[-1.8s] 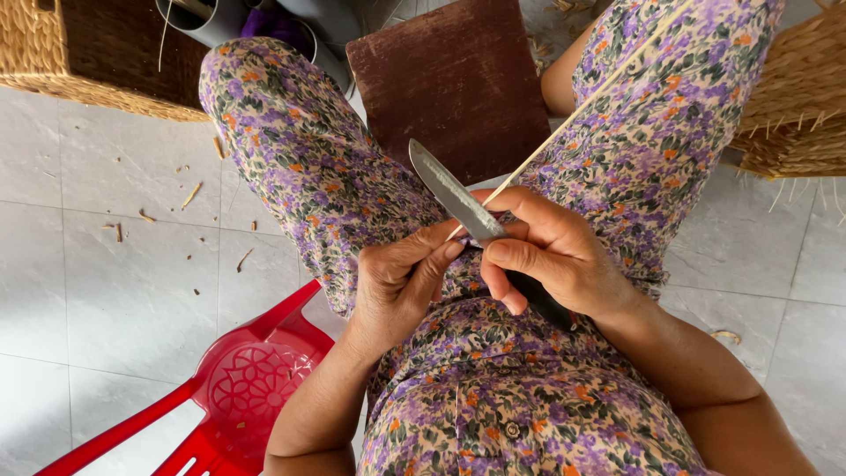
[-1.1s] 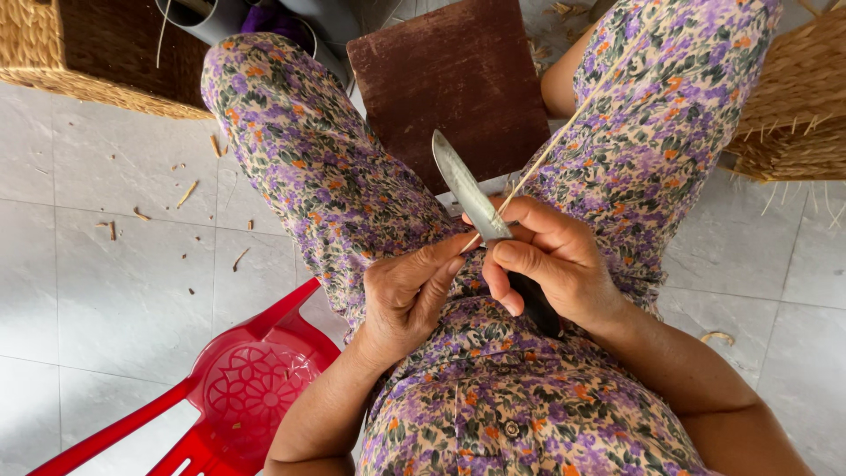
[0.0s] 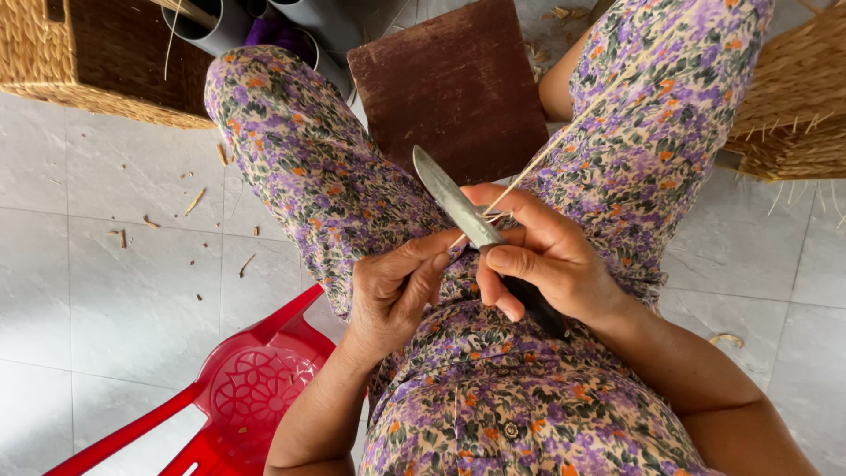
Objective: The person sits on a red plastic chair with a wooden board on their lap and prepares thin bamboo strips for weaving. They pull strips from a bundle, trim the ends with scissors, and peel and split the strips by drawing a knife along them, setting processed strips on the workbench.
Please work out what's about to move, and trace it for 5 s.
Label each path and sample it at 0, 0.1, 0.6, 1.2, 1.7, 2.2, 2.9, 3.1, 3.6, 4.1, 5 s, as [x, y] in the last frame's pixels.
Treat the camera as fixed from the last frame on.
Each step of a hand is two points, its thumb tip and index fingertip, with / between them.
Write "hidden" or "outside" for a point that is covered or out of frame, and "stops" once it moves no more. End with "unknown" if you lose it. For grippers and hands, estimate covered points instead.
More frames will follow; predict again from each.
black-handled knife: [489, 243] [489, 242] [532, 196] [576, 173] [550, 179] [735, 123] [609, 157] [570, 138] [482, 10] outside outside
thin bamboo strip: [571, 128] [572, 130] [572, 136] [604, 131] [598, 111] [520, 67] [621, 98] [576, 54] outside outside outside
left hand: [443, 253]/[458, 232] [441, 259]/[456, 236] [426, 268]/[440, 249] [383, 284]/[399, 260] [444, 240]/[464, 228] [400, 237]/[414, 220] [430, 233]/[443, 221] [424, 201]/[441, 188] outside outside [442, 2]/outside
right hand: [497, 252]/[467, 202] [498, 248]/[471, 200] [532, 203]/[502, 164] [573, 184]/[552, 136] [548, 183]/[524, 140] [744, 117]/[723, 90] [611, 149]/[592, 84] [575, 133]/[556, 49] outside outside outside

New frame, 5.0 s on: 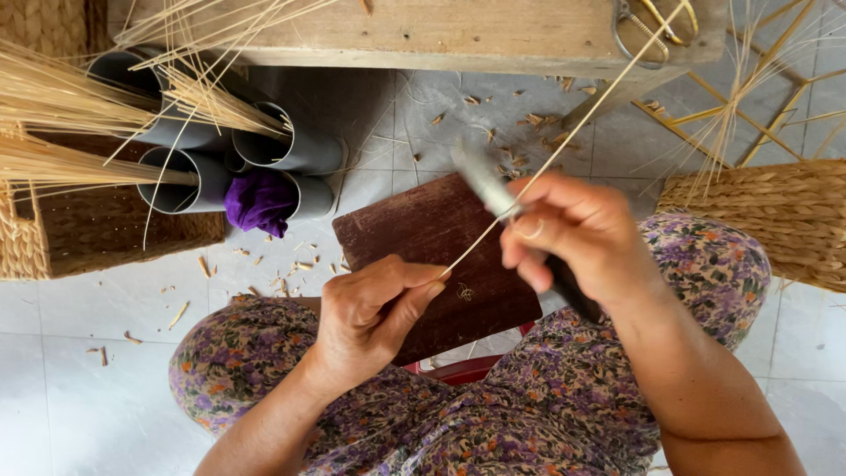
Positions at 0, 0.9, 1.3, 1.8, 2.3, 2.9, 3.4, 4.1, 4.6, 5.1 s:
black-handled knife: [522, 230] [519, 246] [524, 242] [566, 224] [607, 200] [609, 199] [567, 231] [620, 198] [663, 174] [717, 156]
thin bamboo strip: [562, 148] [527, 183] [540, 192] [586, 166] [603, 174] [592, 183] [549, 218] [593, 190] [606, 188] [627, 189]
left hand: [438, 288]/[442, 273] [485, 288]/[483, 273] [477, 289]/[471, 287] [468, 305]/[465, 305] [460, 321]/[456, 324] [466, 311]/[472, 279] [538, 259]/[530, 266] [498, 287]/[490, 300] [477, 299]/[467, 312] [449, 314]/[442, 326]
right hand: [530, 215]/[505, 202] [513, 244]/[492, 224] [524, 244]/[504, 206] [558, 217]/[543, 176] [599, 189]/[591, 142] [596, 188]/[577, 157] [553, 227]/[533, 178] [609, 192]/[605, 134] [652, 163]/[657, 105] [716, 132]/[726, 78]

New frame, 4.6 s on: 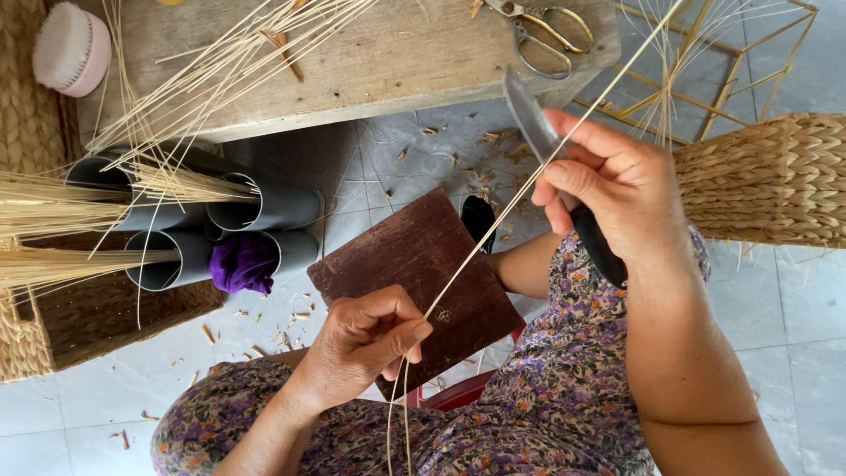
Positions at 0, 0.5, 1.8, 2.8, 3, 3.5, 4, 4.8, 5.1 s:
black-handled knife: [564, 178] [612, 151] [685, 129] [421, 263] [449, 221] [457, 207] [401, 301] [393, 305] [393, 305]
metal scissors with brass handles: [527, 20] [527, 20] [527, 20] [527, 20] [527, 20] [527, 20] [527, 20] [514, 24] [443, 57]
thin bamboo strip: [516, 201] [534, 198] [541, 190] [371, 180] [350, 181] [296, 176] [238, 157] [102, 130] [86, 137]
thin split-off bamboo strip: hidden hidden hidden [410, 276] [433, 218] [395, 191] stops
left hand: [423, 327]/[418, 340] [401, 345]/[397, 358] [315, 349]/[307, 364] [374, 204]/[379, 190] [357, 199]/[359, 188] [306, 179]/[303, 186] [229, 140]/[225, 148] [107, 125]/[117, 136] [90, 127]/[101, 138]
right hand: [550, 171]/[543, 118] [599, 132]/[597, 83] [674, 96]/[682, 51] [401, 255]/[385, 228] [422, 204]/[414, 181] [441, 182]/[435, 169] [394, 275]/[394, 261] [530, 50]/[539, 23] [483, 96]/[473, 61]

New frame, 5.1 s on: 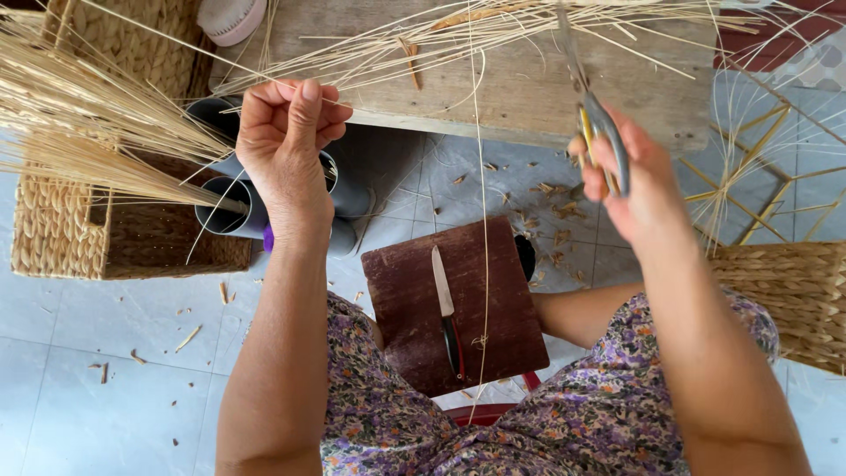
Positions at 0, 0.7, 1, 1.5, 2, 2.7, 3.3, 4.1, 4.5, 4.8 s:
metal scissors with brass handles: [591, 111] [548, 214] [574, 197] [643, 173] [538, 198] [582, 187] [579, 204] [595, 89] [603, 90] [603, 90]
thin bamboo strip: [297, 90] [335, 114] [300, 111] [387, 133] [379, 117] [398, 153] [451, 239] [322, 141] [320, 151] [371, 135]
left hand: [307, 84]/[304, 94] [398, 132]/[392, 135] [387, 127]/[380, 135] [435, 156]/[431, 161] [380, 115]/[380, 120] [397, 152]/[400, 147] [466, 224]/[467, 223] [206, 98]/[218, 98] [188, 110]/[196, 103] [184, 142]/[70, 141]
right hand: [601, 152]/[591, 121] [550, 241]/[535, 209] [565, 224]/[553, 195] [578, 213]/[610, 163] [520, 231]/[530, 201] [564, 216]/[565, 177] [566, 235]/[561, 197] [591, 116]/[612, 76] [480, 209]/[466, 210] [499, 173]/[490, 176]

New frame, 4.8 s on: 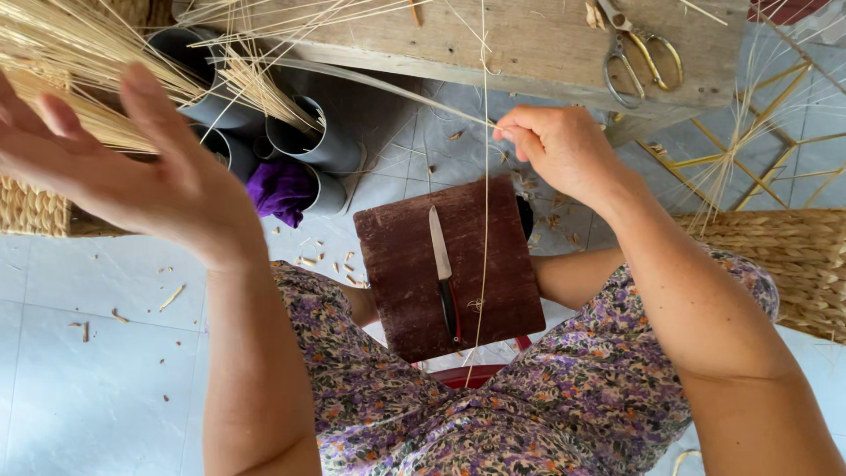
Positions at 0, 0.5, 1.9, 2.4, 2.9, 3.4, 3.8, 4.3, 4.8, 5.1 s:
black-handled knife: [444, 275] [444, 275] [566, 188] [586, 167] [668, 149] [596, 168] [575, 197] [615, 164] [552, 211] [605, 174]
thin bamboo strip: [364, 79] [414, 112] [469, 136] [496, 163] [473, 138] [491, 168] [488, 146] [479, 172] [499, 167] [488, 178]
left hand: [133, 77]/outside [395, 126]/[395, 117] [451, 153]/[460, 149] [484, 172]/[487, 168] [457, 153]/[462, 152] [481, 177]/[480, 177] [472, 162]/[476, 156] [471, 180]/[470, 182] [481, 182]/[481, 184] [480, 187]/[477, 194]
right hand: [509, 129]/[498, 132] [552, 36]/[540, 53] [548, 167]/[531, 94] [559, 139]/[565, 89] [659, 103]/[675, 45] [570, 138]/[563, 109] [549, 184]/[552, 111] [600, 122]/[613, 87] [520, 188]/[515, 143] [593, 133]/[591, 108]

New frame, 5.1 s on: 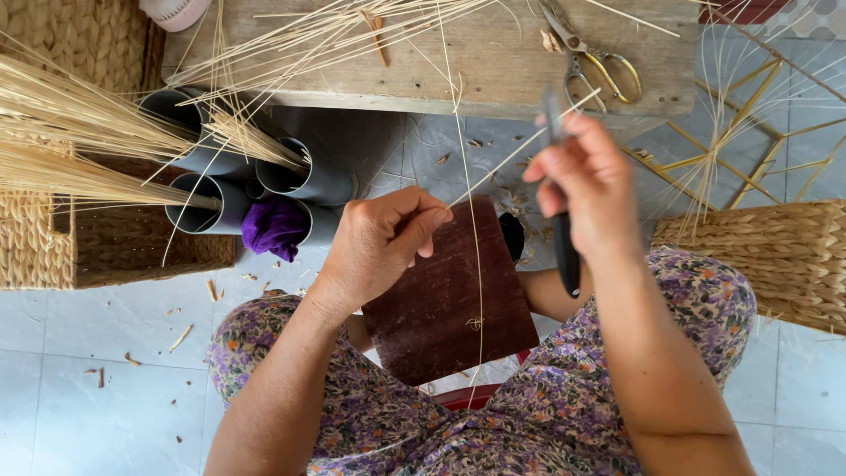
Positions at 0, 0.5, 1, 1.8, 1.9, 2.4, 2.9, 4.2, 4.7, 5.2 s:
black-handled knife: [559, 193] [506, 238] [664, 165] [488, 240] [498, 232] [505, 245] [531, 227] hidden hidden [676, 230]
thin bamboo strip: [453, 204] [457, 197] [400, 137] [407, 169] [453, 172] [547, 165] [560, 119] hidden [176, 160] hidden
left hand: [443, 214]/[442, 220] [446, 211]/[444, 213] [379, 168]/[383, 171] [395, 169]/[398, 170] [415, 175]/[420, 177] [443, 193]/[451, 181] [439, 221]/[438, 212] unknown
right hand: [550, 153]/[547, 129] [484, 217]/[479, 171] [686, 105]/[708, 70] [469, 222]/[473, 165] [484, 209]/[489, 159] [481, 227]/[469, 182] [509, 191]/[510, 147] unknown

